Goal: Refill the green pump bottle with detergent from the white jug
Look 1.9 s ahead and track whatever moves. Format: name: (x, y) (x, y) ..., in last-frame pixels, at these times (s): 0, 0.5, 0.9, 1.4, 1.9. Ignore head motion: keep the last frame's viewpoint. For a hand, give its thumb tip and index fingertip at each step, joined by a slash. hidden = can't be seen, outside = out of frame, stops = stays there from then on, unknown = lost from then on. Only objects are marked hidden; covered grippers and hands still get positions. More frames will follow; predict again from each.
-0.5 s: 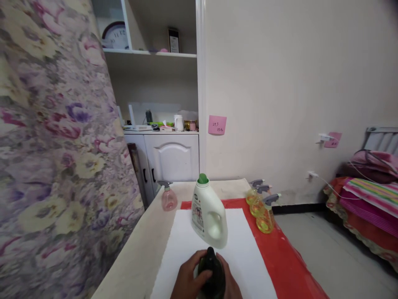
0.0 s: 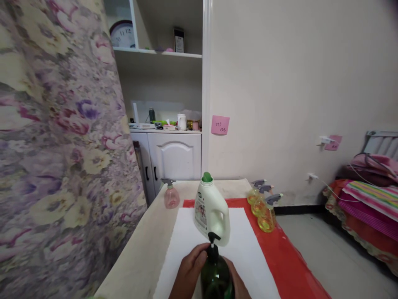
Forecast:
black pump head: (213, 244) (211, 255) (218, 258) (227, 270) (241, 267)
dark green bottle: (216, 280) (219, 292) (226, 296) outside outside
left hand: (206, 250)/(212, 245) (216, 266)/(216, 259) (217, 268)/(223, 255) (229, 287)/(225, 266) (253, 284)/(244, 272)
right hand: outside/(214, 256) (223, 292)/(220, 270) (231, 297)/(223, 274) unknown

